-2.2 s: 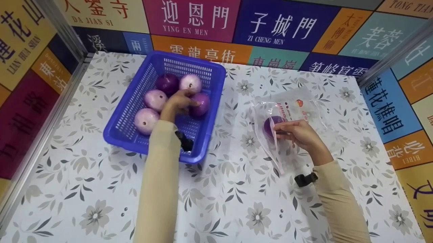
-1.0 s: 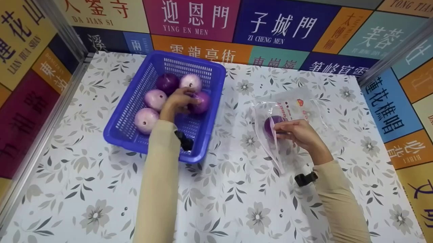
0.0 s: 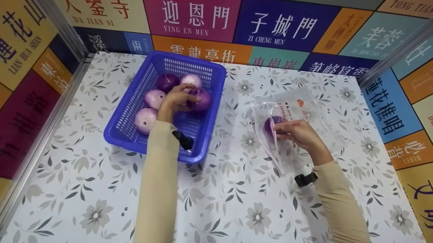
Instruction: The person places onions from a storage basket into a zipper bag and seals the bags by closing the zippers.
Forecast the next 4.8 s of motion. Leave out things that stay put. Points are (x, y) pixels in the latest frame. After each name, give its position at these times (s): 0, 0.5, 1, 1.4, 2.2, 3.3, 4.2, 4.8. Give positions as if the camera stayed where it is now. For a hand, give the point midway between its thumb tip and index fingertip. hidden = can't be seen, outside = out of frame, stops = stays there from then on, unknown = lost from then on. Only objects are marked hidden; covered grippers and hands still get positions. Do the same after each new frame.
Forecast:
dark purple onion: (199, 100) (199, 98) (199, 98) (199, 98) (198, 96) (200, 88) (219, 89) (227, 93)
left hand: (202, 91) (201, 90) (202, 90) (202, 89) (201, 87) (202, 79) (221, 80) (229, 85)

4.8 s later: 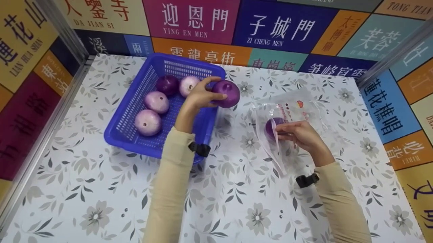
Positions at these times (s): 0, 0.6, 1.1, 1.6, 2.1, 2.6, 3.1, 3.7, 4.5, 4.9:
dark purple onion: (226, 94) (232, 98) (243, 100) (253, 108) (258, 114) (260, 116) (261, 124) (259, 130) (261, 133) (261, 135)
left hand: (228, 86) (235, 89) (247, 93) (258, 101) (262, 106) (264, 109) (265, 116) (261, 123) (264, 125) (262, 127)

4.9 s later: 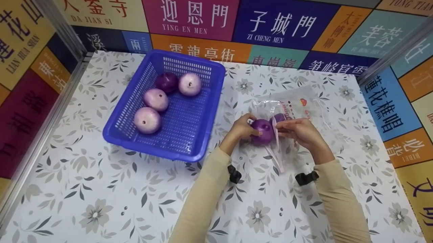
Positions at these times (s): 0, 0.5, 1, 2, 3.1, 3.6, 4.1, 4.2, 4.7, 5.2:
dark purple onion: (261, 132) (261, 132) (263, 132) (267, 131) (275, 130) stops
left hand: (262, 125) (263, 125) (263, 125) (265, 124) (268, 125) (269, 125) (268, 125) (268, 124) (267, 116) (265, 110)

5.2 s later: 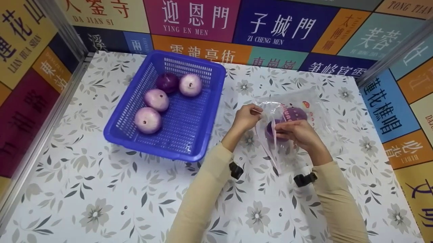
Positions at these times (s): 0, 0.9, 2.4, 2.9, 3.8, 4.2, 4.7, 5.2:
left hand: (265, 111) (259, 96) (203, 79) (185, 81) (163, 80) (156, 85) (152, 94) (153, 95)

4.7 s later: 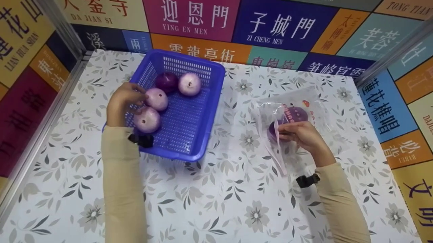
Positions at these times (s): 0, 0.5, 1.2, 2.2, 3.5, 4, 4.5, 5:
pale pink onion: (147, 119) (149, 119) (150, 119) (161, 120) (178, 116) (190, 110) (195, 109) (196, 108)
left hand: (152, 93) (152, 94) (152, 97) (162, 100) (174, 107) (182, 103) (189, 101) (190, 101)

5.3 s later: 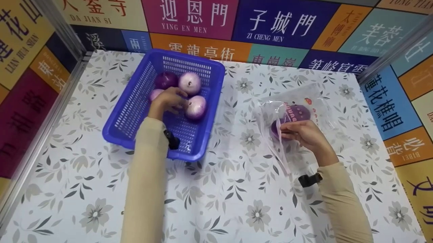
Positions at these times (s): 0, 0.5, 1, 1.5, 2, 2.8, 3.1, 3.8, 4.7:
pale pink onion: (196, 107) (195, 107) (195, 108) (195, 107) (195, 106) (192, 102) (191, 96) (201, 90) (217, 91)
left hand: (192, 99) (195, 100) (195, 100) (196, 99) (197, 98) (195, 94) (194, 88) (202, 80) (219, 82)

